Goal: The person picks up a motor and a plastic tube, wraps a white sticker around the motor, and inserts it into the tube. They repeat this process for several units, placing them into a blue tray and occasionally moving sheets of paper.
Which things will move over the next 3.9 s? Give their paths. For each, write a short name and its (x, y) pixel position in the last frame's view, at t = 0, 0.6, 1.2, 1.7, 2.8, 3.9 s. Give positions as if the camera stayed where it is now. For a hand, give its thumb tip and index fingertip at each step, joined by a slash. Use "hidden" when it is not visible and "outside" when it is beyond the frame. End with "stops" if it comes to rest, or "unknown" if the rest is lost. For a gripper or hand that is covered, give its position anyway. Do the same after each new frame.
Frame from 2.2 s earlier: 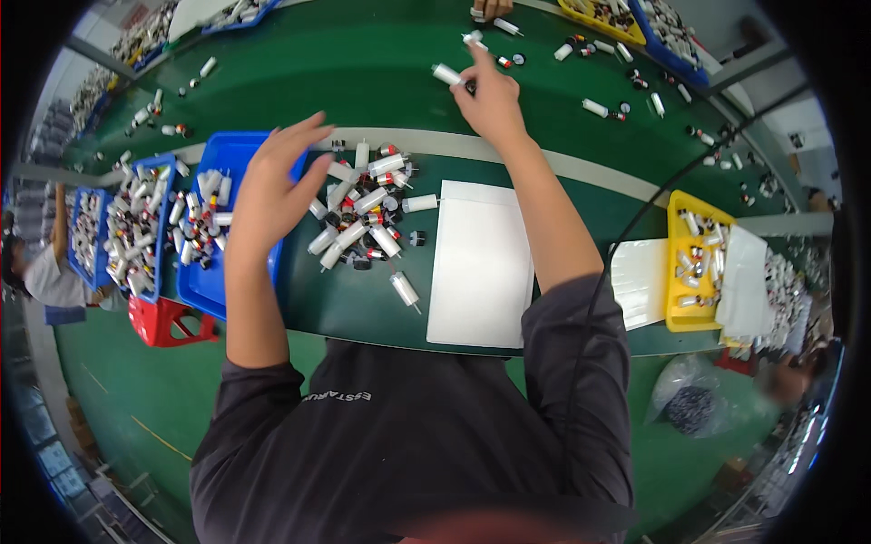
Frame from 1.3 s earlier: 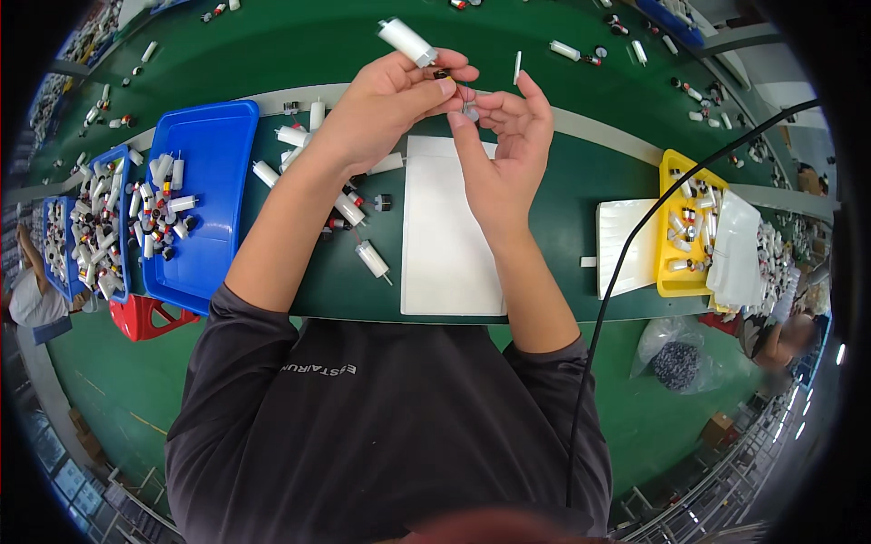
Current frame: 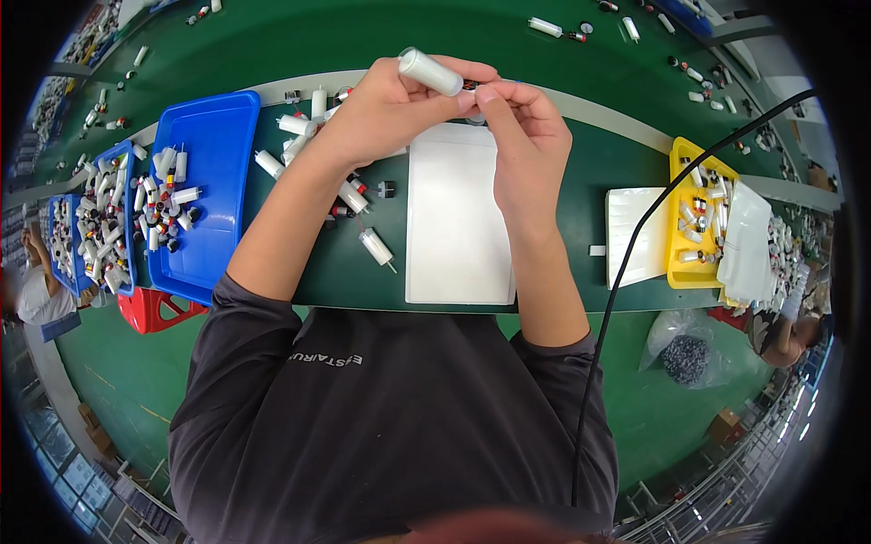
white tube with wired motor: (433, 73) (236, 130) hidden hidden hidden hidden
white tube with wired motor: outside outside outside outside (342, 19) (415, 36)
small white sticker: hidden hidden hidden hidden (455, 148) (489, 94)
left hand: (466, 99)/(486, 75) (260, 97)/(261, 56) (231, 46)/(236, 23) outside (334, 2)/(375, 2) (448, 86)/(464, 58)
right hand: (485, 93)/(487, 86) (491, 101)/(497, 87) (441, 165)/(435, 154) (440, 168)/(442, 152) (446, 177)/(459, 146) (497, 109)/(524, 95)

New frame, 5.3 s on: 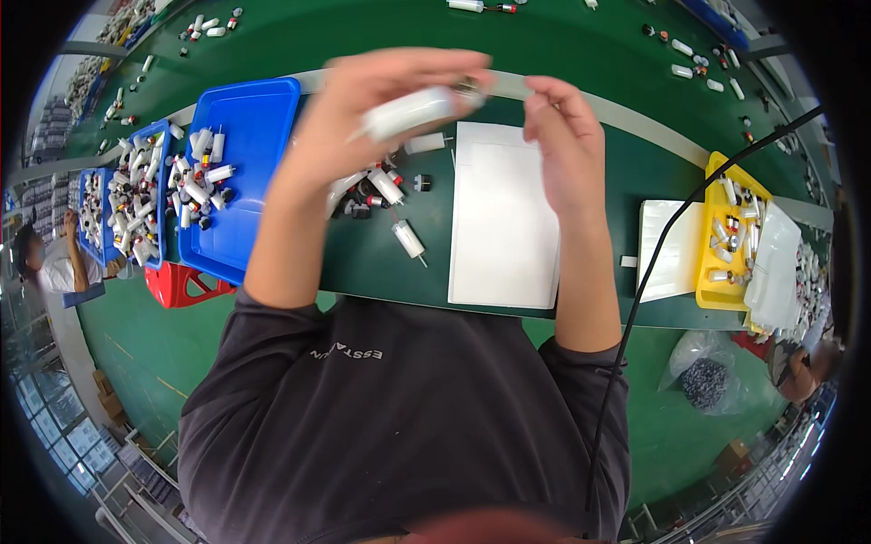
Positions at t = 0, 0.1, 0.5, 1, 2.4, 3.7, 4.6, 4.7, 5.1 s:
white tube with wired motor: (410, 113) (329, 113) (237, 148) (237, 148) (237, 148) (237, 148) (237, 148) hidden hidden
white tube with wired motor: (467, 5) (467, 5) (467, 5) (437, 4) (469, 31) (512, 102) (170, 156) hidden hidden
left hand: (447, 99)/(473, 60) (298, 88)/(302, 45) (185, 152)/(181, 127) (420, 15)/outside (499, 87)/(509, 60) (529, 149)/(546, 135) (255, 160)/(233, 129) (278, 164)/(269, 131) (165, 213)/(162, 198)
right hand: (534, 102)/(526, 85) (497, 139)/(487, 125) (488, 162)/(483, 154) (486, 172)/(483, 159) (523, 106)/(558, 79) (551, 131)/(540, 98) (498, 135)/(505, 135) (501, 133)/(508, 133) (510, 130)/(520, 132)

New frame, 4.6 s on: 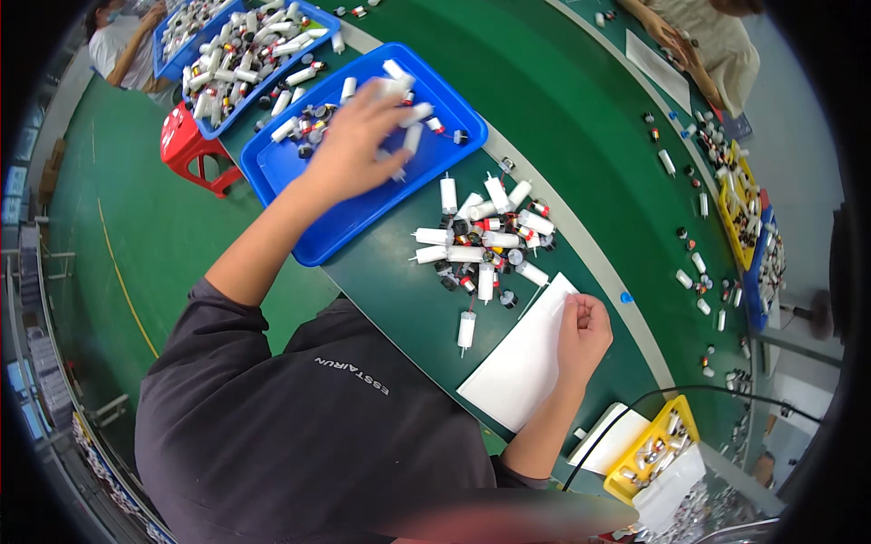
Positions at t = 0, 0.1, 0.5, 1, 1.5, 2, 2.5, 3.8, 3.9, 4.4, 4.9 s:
bunch of white tubes with motors: (293, 90) (293, 90) (293, 90) (314, 75) (288, 61) (242, 51) (219, 35) (306, 18) (420, 69) hidden hidden
white tube with wired motor: hidden hidden hidden hidden hidden hidden hidden (659, 218) (659, 218) (659, 218) (641, 228)
left hand: (403, 149)/(417, 109) (423, 177)/(446, 148) (276, 98)/(287, 82) (310, 94)/(316, 68) (290, 59)/(299, 52) (246, 36)/(259, 18) (221, 27)/(238, 20) (311, 26)/(339, 15) (407, 61)/(447, 57) (461, 209)/(487, 171) (472, 180)/(501, 146)
right hand: (572, 298)/(576, 301) (574, 297)/(577, 300) (581, 301)/(584, 306) (581, 305)/(584, 314) (585, 308)/(586, 316) (585, 307)/(586, 317) (584, 307)/(585, 317) (576, 304)/(576, 309) (572, 302)/(574, 308) (576, 317)/(589, 306) (654, 223)/(653, 207)

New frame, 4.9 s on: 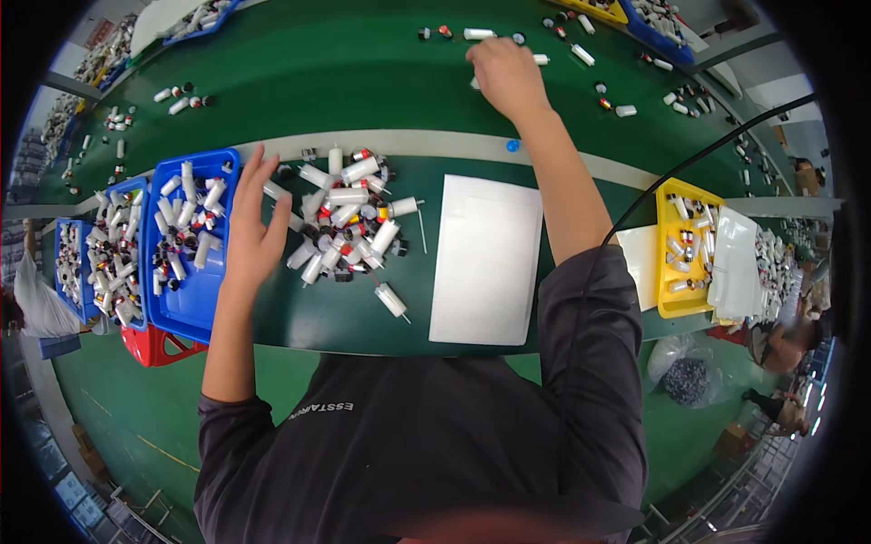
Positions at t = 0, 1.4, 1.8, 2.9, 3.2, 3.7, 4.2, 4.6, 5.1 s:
white tube with wired motor: (478, 82) (404, 78) (403, 80) (440, 107) (442, 108) (450, 126) (441, 164) (332, 201) hidden
white sticker sheet: (486, 260) (486, 260) (480, 261) (469, 264) stops
small white sticker: hidden (477, 219) (481, 212) (505, 133) (505, 147) (474, 164) hidden hidden hidden
left hand: (284, 197)/(278, 155) (416, 87)/(456, 92) (418, 86)/(457, 91) (463, 160)/(478, 130) (466, 156)/(482, 126) (468, 162)/(488, 138) (482, 182)/(502, 161) (303, 175)/(306, 144) (215, 113)/(213, 92)
right hand: (486, 67)/(473, 56) (481, 226)/(487, 213) (485, 217)/(494, 207) (469, 181)/(511, 148) (502, 167)/(526, 146) (493, 165)/(491, 160) (504, 173)/(491, 149) (485, 198)/(492, 190) (500, 224)/(496, 201)

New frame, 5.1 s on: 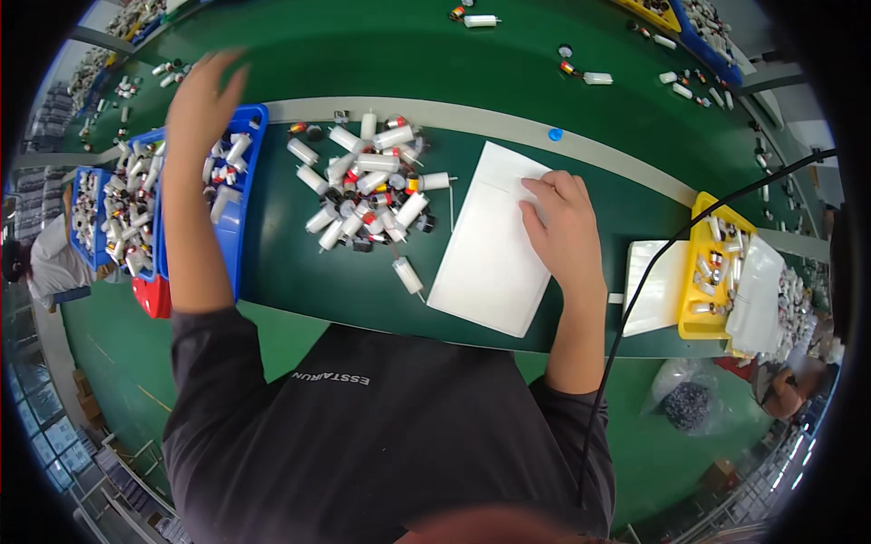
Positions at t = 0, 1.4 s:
white tube with wired motor: (480, 20) (487, 63)
left hand: (241, 70)/(240, 49) (461, 68)/(504, 85)
right hand: (532, 210)/(530, 185) (524, 186)/(533, 179)

